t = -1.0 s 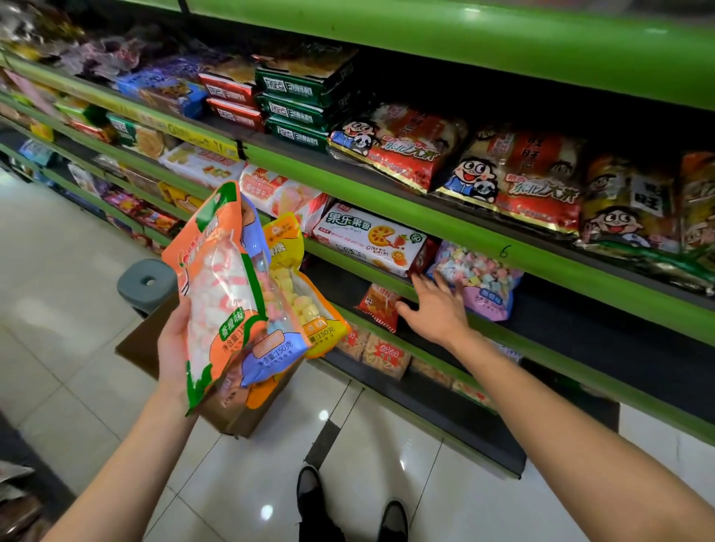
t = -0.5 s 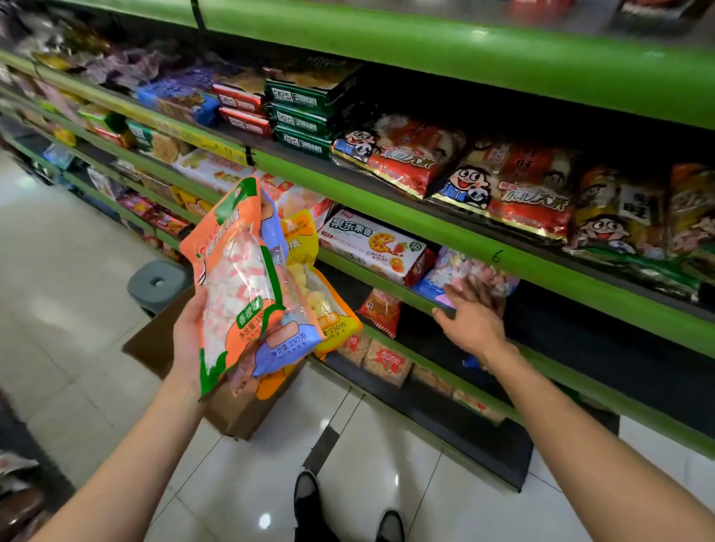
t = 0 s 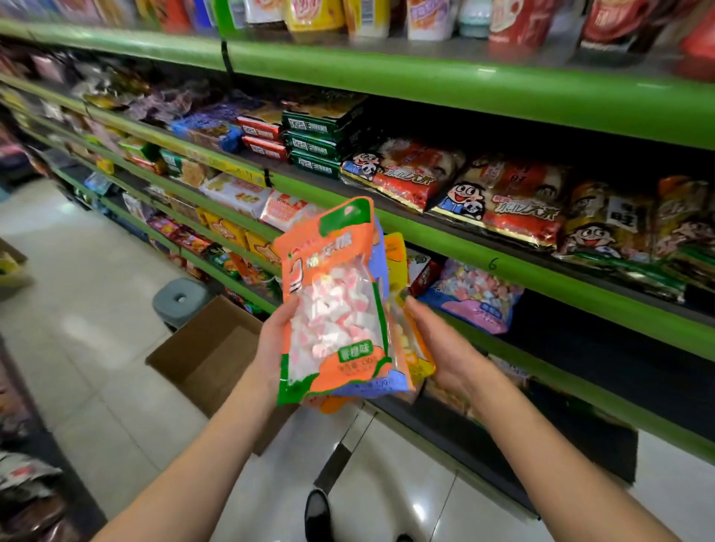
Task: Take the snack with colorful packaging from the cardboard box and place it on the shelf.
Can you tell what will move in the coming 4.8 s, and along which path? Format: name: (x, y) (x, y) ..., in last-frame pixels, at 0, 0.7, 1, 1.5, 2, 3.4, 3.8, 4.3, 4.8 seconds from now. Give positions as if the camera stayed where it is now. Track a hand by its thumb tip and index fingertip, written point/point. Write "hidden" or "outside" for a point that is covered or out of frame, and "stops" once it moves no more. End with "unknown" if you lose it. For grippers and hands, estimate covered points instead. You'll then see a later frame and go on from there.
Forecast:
orange marshmallow bag: (332, 304) (305, 320) (290, 326) (299, 325) (302, 319) (330, 330) (350, 321) (412, 346) (510, 392)
yellow marshmallow bag: (408, 318) (432, 316) (436, 321) (435, 332) (437, 332) (564, 329) stops
blue marshmallow bag: (383, 318) hidden hidden hidden hidden hidden hidden (355, 295) (389, 354)
left hand: (304, 298)/(335, 296) (281, 314)/(301, 311) (270, 319)/(284, 311) (277, 318)/(296, 311) (279, 310)/(295, 306) (308, 316)/(328, 314) (331, 309)/(350, 310) (388, 321)/(393, 323) (363, 317)/(386, 334)
right hand: (394, 305)/(373, 312) (468, 319)/(442, 316) (480, 326)/(450, 319) (476, 331)/(444, 327) (476, 333)/(444, 329) (549, 337)/(570, 316) (530, 344)/(549, 317) (440, 354)/(432, 350) (549, 392)/(537, 393)

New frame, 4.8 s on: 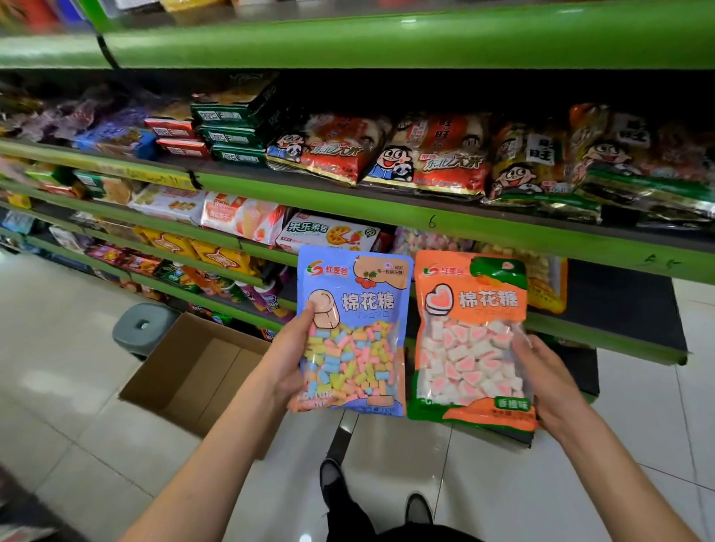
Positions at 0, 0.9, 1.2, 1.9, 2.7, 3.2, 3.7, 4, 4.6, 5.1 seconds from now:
orange marshmallow bag: (471, 341) (498, 380) (491, 391) (501, 408) (503, 419) (591, 366) (617, 309) (619, 304) (630, 304) (618, 304)
blue marshmallow bag: (352, 332) (352, 353) (359, 363) (370, 367) (360, 373) (353, 377) (382, 342) (415, 341) (428, 310) (433, 264)
left hand: (319, 302)/(346, 313) (323, 322)/(351, 333) (331, 331)/(359, 342) (347, 334)/(371, 347) (335, 339)/(361, 353) (331, 344)/(354, 363) (359, 313)/(385, 325) (393, 309)/(417, 323) (403, 278)/(428, 295) (411, 247)/(411, 243)
right hand: (505, 332)/(496, 336) (542, 386)/(541, 397) (535, 401)/(531, 408) (543, 421)/(541, 431) (553, 439)/(547, 448) (654, 387)/(651, 399) (651, 308)/(666, 295) (586, 312)/(588, 294) (569, 310)/(567, 298) (456, 269)/(459, 262)

